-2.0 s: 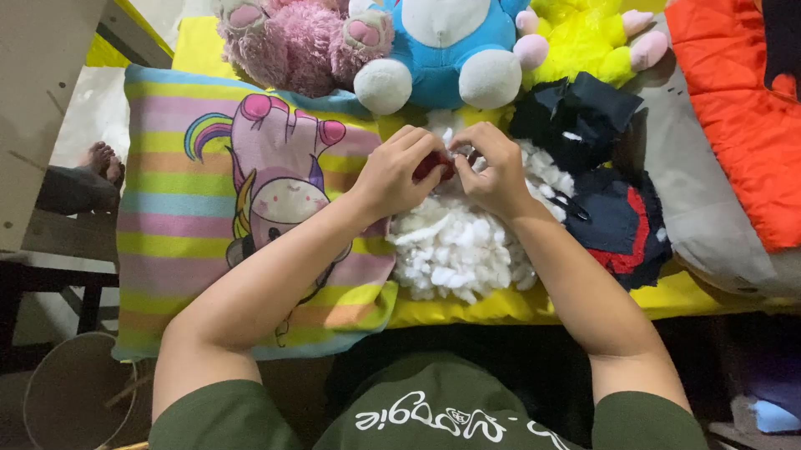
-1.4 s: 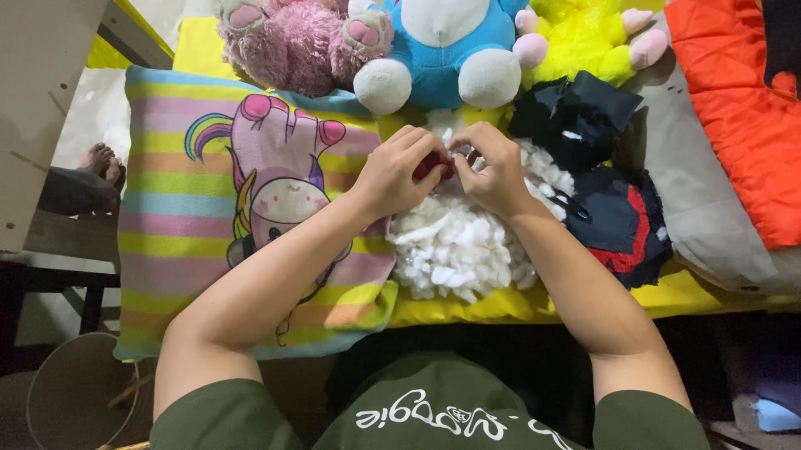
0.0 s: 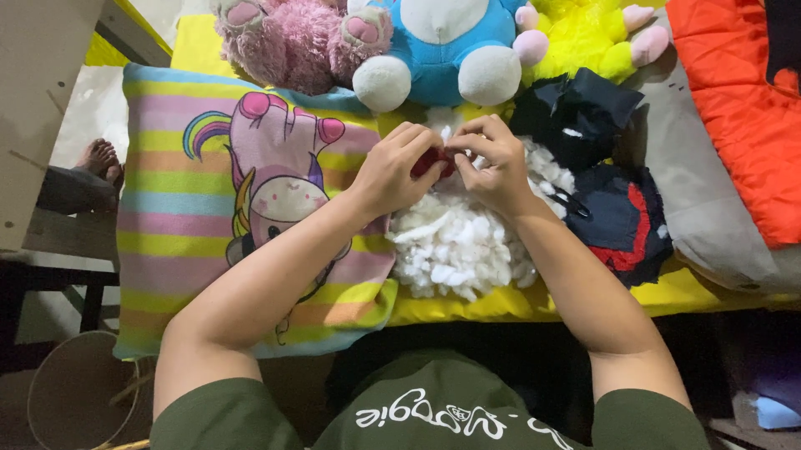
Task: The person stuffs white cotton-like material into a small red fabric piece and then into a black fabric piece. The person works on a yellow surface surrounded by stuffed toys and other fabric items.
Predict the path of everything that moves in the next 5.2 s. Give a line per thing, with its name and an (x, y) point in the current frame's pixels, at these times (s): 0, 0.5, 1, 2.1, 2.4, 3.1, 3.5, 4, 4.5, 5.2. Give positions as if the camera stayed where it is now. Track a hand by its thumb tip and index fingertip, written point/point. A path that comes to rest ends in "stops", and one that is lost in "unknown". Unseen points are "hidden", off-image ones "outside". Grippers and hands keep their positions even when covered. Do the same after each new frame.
small red fabric pouch: (432, 161) (433, 161) (433, 161) (438, 157) (446, 145) (448, 145) (448, 150) (444, 149) (442, 150) (450, 150)
left hand: (440, 162)/(441, 152) (440, 163)/(441, 151) (442, 163)/(441, 150) (439, 144)/(442, 140) (446, 147)/(440, 134) (449, 157)/(445, 143) (454, 160)/(445, 144) (445, 151)/(445, 144) (443, 151)/(445, 133) (443, 152)/(448, 142)
right hand: (458, 147)/(446, 148) (451, 142)/(450, 143) (452, 144)/(445, 138) (446, 155)/(455, 124) (445, 156)/(453, 121) (452, 155)/(451, 118) (450, 157)/(454, 119) (442, 157)/(451, 148) (441, 157)/(449, 149) (439, 158)/(445, 144)

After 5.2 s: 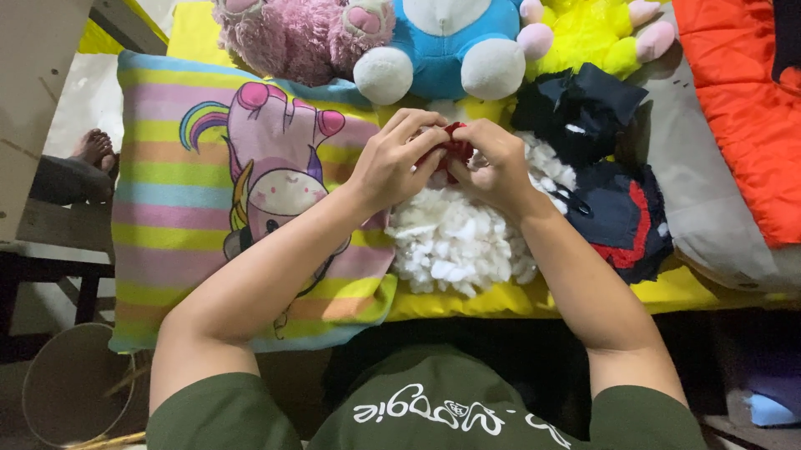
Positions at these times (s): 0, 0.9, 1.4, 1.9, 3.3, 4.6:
left hand: (444, 147)/(450, 137) (440, 148)/(436, 147) (438, 151)/(434, 145) (440, 150)/(435, 145) stops

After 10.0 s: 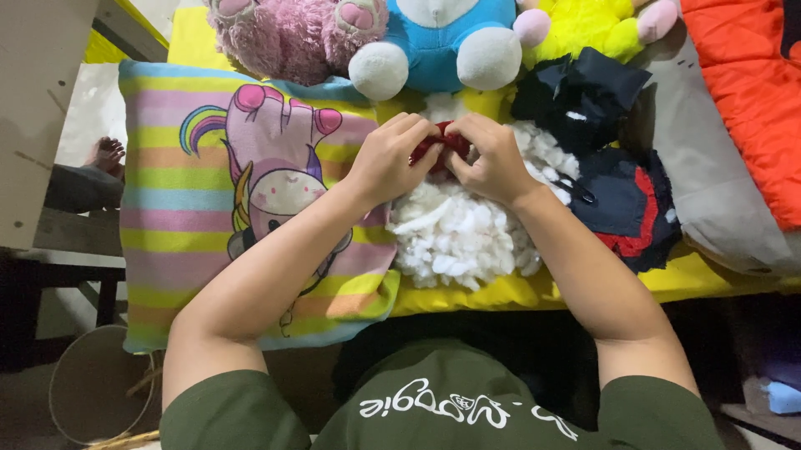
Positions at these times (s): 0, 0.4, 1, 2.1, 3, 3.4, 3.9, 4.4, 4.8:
small red fabric pouch: (443, 143) (441, 149) (450, 150) (442, 130) (596, 66) (617, 72) (724, 64) (715, 61) (502, 91)
tuft of white stuffing: hidden hidden hidden hidden hidden hidden hidden (534, 150) (442, 95)
left hand: (439, 144)/(436, 138) (439, 138)/(432, 139) (436, 146)/(434, 148) (424, 119)/(430, 119) (479, 136)/(474, 136) (517, 137)/(522, 143) (533, 256)/(563, 266) (536, 152)/(536, 150) (436, 89)/(439, 92)
right hand: (446, 148)/(440, 139) (437, 149)/(440, 140) (439, 142)/(441, 134) (443, 136)/(464, 109) (596, 69)/(651, 52) (596, 73)/(662, 57) (711, 60)/(792, 54) (700, 58)/(773, 52) (479, 96)/(490, 79)

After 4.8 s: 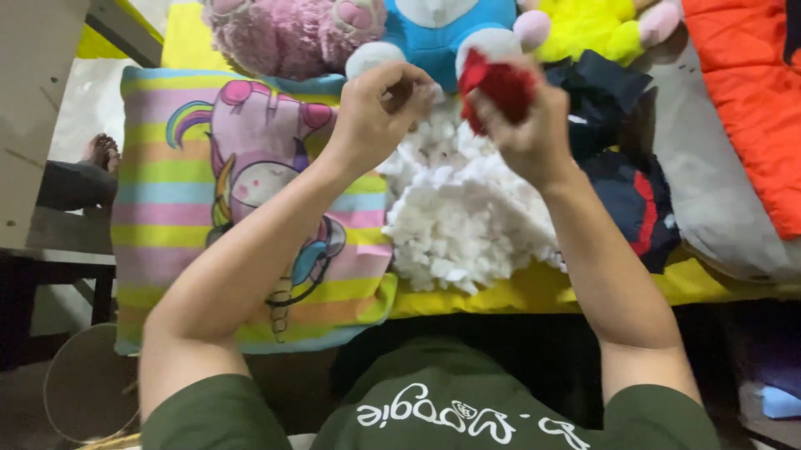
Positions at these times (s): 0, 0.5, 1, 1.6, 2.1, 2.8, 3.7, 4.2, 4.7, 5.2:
small red fabric pouch: (497, 91) (448, 130) (447, 141) (434, 140) (431, 145) (427, 132) (419, 125) (422, 131) (430, 123) (433, 126)
tuft of white stuffing: (434, 94) (428, 107) (425, 107) (421, 107) (436, 125) (434, 122) hidden hidden hidden hidden
left hand: (429, 87)/(431, 91) (423, 116)/(416, 115) (433, 135)/(429, 133) (414, 110)/(422, 103) (428, 135)/(435, 132) (415, 126)/(427, 113) (412, 118)/(422, 119) (426, 119)/(436, 110) (431, 115)/(435, 96) (415, 103)/(425, 101)
right hand: (472, 96)/(485, 78) (420, 139)/(442, 108) (420, 137)/(431, 126) (415, 142)/(438, 122) (414, 146)/(432, 129) (422, 128)/(433, 126) (416, 134)/(427, 126) (427, 132)/(431, 132) (421, 129)/(433, 125) (424, 140)/(441, 116)

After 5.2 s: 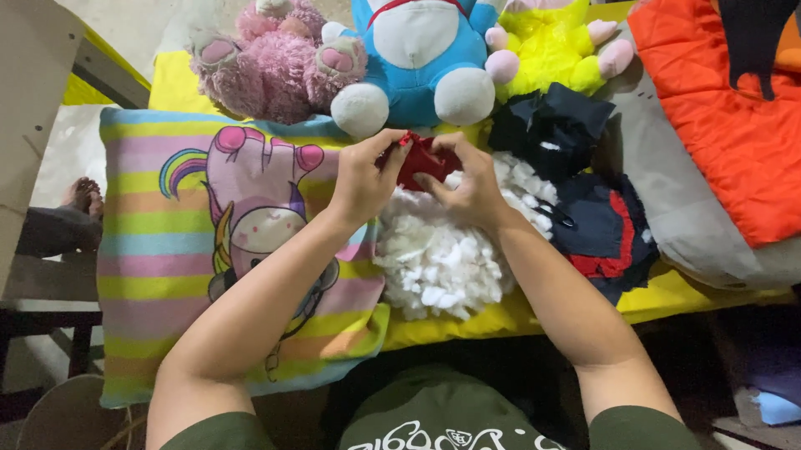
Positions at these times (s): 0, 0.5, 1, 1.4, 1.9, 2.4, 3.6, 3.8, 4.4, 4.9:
small red fabric pouch: (422, 162) (417, 155) (409, 143) (412, 146) (434, 168) (427, 174) stops
tuft of white stuffing: hidden hidden hidden (469, 140) (469, 147) (450, 153) (447, 158) (434, 160) (441, 156) hidden
left hand: (404, 142)/(413, 140) (426, 163)/(422, 130) (411, 144)/(400, 122) (419, 147)/(403, 127) (434, 170)/(437, 150) (427, 173)/(435, 151) (422, 163)/(426, 158) stops
right hand: (415, 176)/(428, 153) (418, 170)/(430, 153) (467, 145)/(462, 143) (456, 142)/(470, 153) (459, 148)/(465, 133) (452, 154)/(452, 150) (449, 161)/(443, 165) (441, 164)/(435, 165) stops

